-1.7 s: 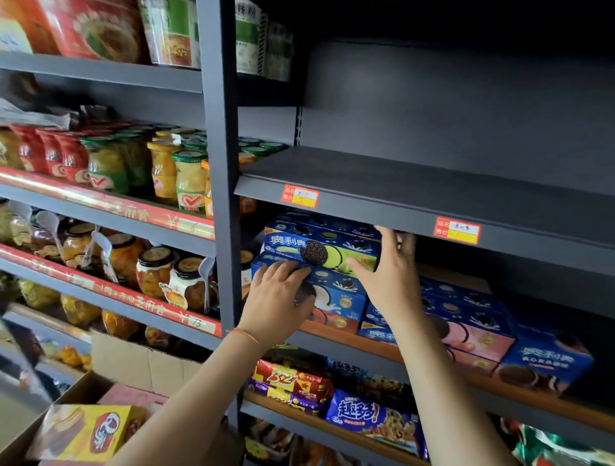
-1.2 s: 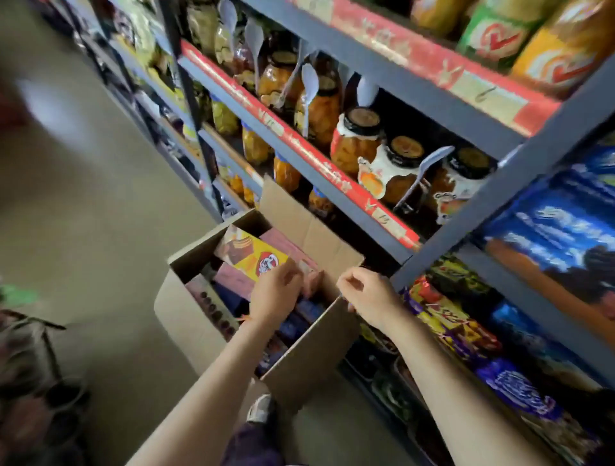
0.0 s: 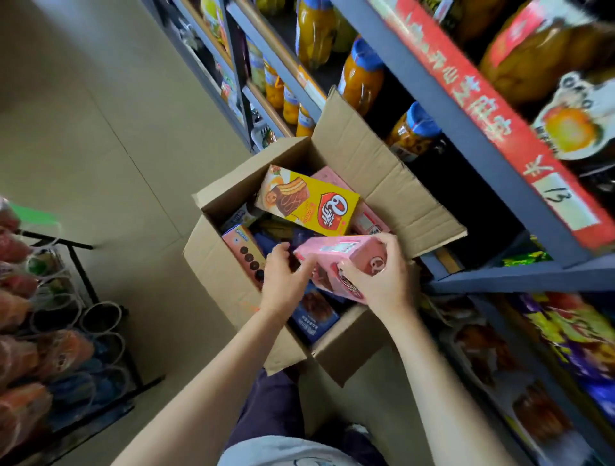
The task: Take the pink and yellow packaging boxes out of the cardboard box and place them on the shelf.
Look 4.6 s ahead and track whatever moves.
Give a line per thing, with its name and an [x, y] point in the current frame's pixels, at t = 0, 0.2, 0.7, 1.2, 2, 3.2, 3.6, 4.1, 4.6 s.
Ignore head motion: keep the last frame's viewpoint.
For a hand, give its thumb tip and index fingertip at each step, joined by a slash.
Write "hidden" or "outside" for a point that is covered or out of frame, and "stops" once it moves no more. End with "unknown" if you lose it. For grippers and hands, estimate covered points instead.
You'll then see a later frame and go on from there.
pink Q cake box: [341, 264] [409, 304] hidden hidden hidden hidden hidden hidden hidden
left hand: [315, 255]/[294, 245] [415, 321]/[385, 255] unknown
right hand: [339, 266]/[367, 242] [407, 290]/[431, 254] unknown

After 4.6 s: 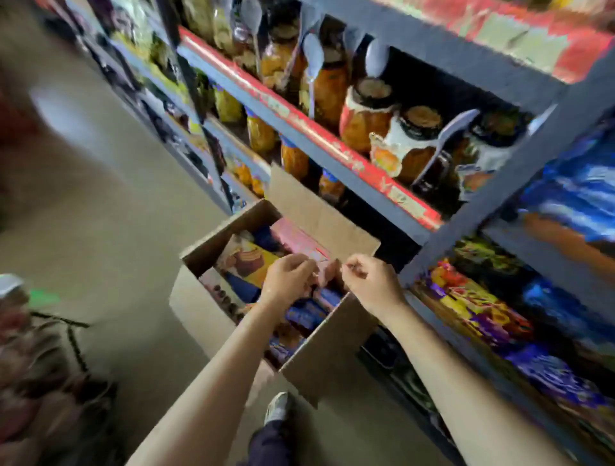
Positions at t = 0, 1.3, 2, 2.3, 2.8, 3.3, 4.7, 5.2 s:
pink Q cake box: [303, 245] [317, 258] outside hidden hidden hidden hidden hidden
left hand: [309, 266]/[314, 277] [297, 252]/[304, 267] unknown
right hand: [344, 271]/[344, 275] [325, 244]/[337, 247] unknown

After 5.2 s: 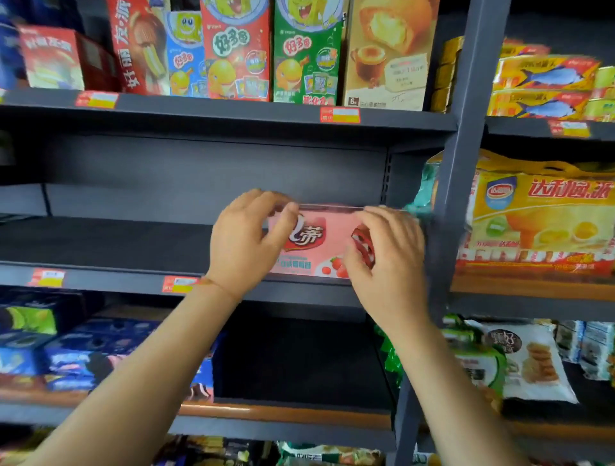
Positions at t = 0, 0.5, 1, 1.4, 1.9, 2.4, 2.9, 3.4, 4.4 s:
pink Q cake box: [317, 242] hidden hidden hidden hidden hidden hidden hidden [319, 206]
yellow Q cake box: outside outside outside outside outside outside outside outside [213, 250]
left hand: [291, 206]/[288, 211] outside outside outside outside outside outside outside [188, 282]/[196, 212]
right hand: [348, 240]/[359, 216] [32, 438]/[10, 458] outside outside outside outside outside outside [201, 297]/[212, 228]

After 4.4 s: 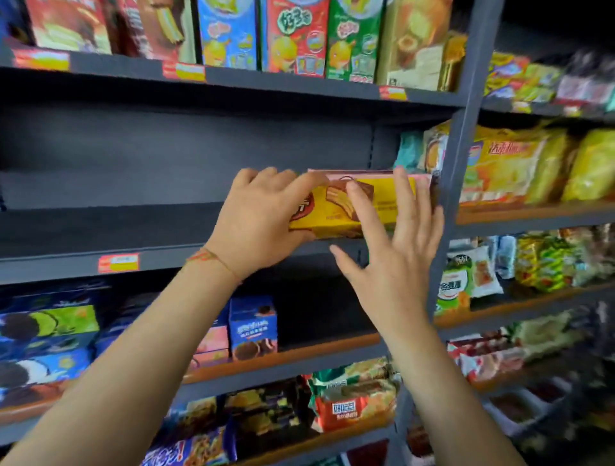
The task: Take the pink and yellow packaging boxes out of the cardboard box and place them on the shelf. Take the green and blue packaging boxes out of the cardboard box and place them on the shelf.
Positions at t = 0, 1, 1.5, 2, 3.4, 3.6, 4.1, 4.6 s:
yellow Q cake box: [351, 204] [390, 207] [381, 202] [374, 200] hidden hidden hidden hidden
left hand: [318, 235]/[318, 177] [370, 187]/[347, 174] [364, 203]/[339, 173] [361, 200]/[332, 173] outside outside outside outside
right hand: [335, 243]/[357, 185] [389, 200]/[381, 169] [378, 193]/[371, 166] [372, 192]/[365, 167] outside outside outside outside

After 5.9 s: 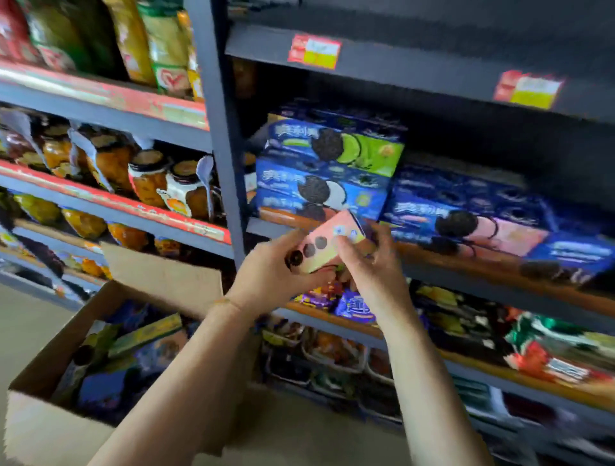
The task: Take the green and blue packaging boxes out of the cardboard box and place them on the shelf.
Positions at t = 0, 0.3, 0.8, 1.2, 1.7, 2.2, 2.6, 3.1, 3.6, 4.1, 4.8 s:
blue and pink Oreo box with a row of cookies: [325, 243] [420, 216] [505, 193] [503, 165] [477, 165] [458, 162] [452, 157] [477, 149] stops
light green and orange Oreo box: [144, 334] [144, 334] [144, 334] [144, 334] [144, 334] [144, 334] [144, 334] [144, 334] [144, 334] [144, 334] [135, 342]
left hand: [335, 274]/[311, 259] [409, 251]/[394, 194] [472, 198]/[479, 142] [432, 183]/[406, 126] [436, 180]/[405, 122] [412, 175]/[390, 115] [409, 166]/[389, 117] [347, 157]/[341, 156] [133, 391]/[134, 403] [106, 412]/[96, 403] [109, 383]/[99, 378]
right hand: [336, 236]/[349, 223] [460, 211]/[473, 194] [531, 223]/[565, 181] [555, 185]/[575, 161] [503, 175]/[532, 137] [464, 161]/[470, 129] [469, 150]/[464, 125] [394, 165]/[386, 154] [170, 367]/[170, 366] [148, 398]/[155, 373] [142, 346]/[153, 324]

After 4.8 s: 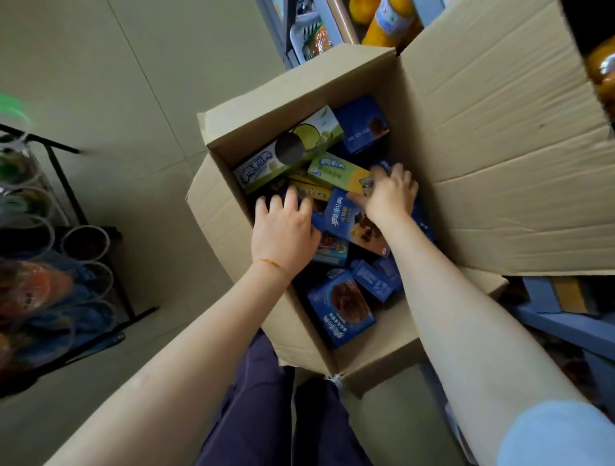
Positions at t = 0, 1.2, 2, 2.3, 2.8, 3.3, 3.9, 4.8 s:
green and white matcha Oreo box: [288, 149] [288, 149] [288, 149] [288, 149] [288, 149] [288, 149] [288, 149] [393, 140]

